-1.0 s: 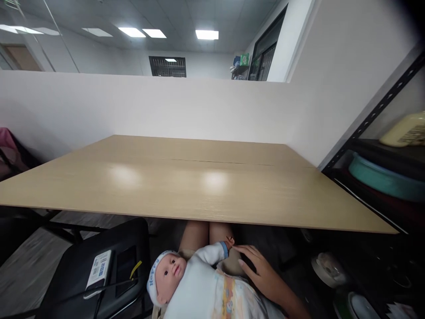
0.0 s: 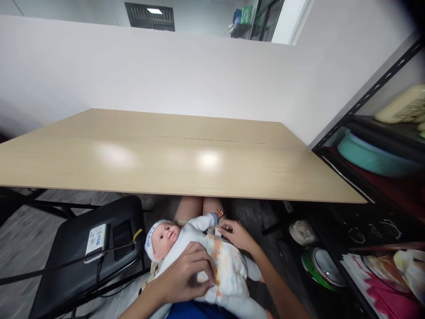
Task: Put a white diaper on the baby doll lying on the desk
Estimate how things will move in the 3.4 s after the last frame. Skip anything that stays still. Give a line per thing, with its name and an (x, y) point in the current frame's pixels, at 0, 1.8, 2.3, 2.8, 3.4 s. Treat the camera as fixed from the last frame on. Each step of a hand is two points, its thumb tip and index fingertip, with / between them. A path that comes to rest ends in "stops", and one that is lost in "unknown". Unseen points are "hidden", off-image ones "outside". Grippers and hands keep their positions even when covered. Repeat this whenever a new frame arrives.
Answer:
baby doll in white clothes: (199, 261) (191, 263) (183, 268) (176, 259) (178, 254)
white diaper with orange print: (227, 269) (240, 288) hidden hidden (226, 220)
left hand: (213, 289)/(215, 286) (236, 271)/(235, 252) (218, 272)/(220, 255) (205, 271)/(215, 256) (206, 273)/(219, 258)
right hand: (217, 227)/(218, 232) (233, 273)/(234, 271) unknown

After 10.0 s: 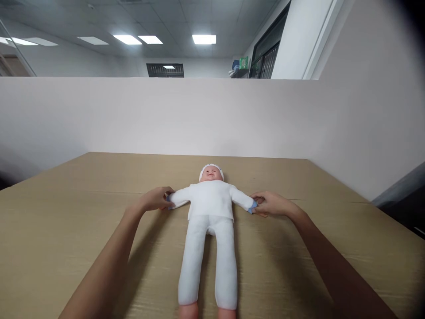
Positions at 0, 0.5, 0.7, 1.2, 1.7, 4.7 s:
left hand: (172, 204)/(175, 197) (179, 199)/(179, 190) (180, 204)/(181, 192) (186, 199)/(184, 189) (176, 206)/(170, 192) unknown

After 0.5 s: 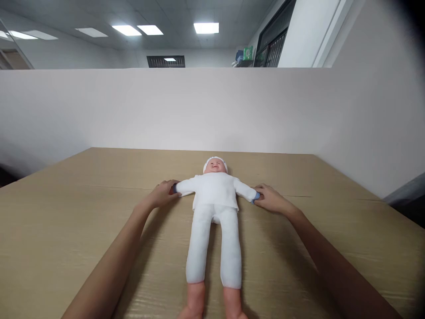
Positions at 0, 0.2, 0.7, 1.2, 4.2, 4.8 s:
left hand: (180, 194)/(181, 185) (182, 200)/(182, 187) (188, 195)/(186, 184) (178, 202)/(172, 187) unknown

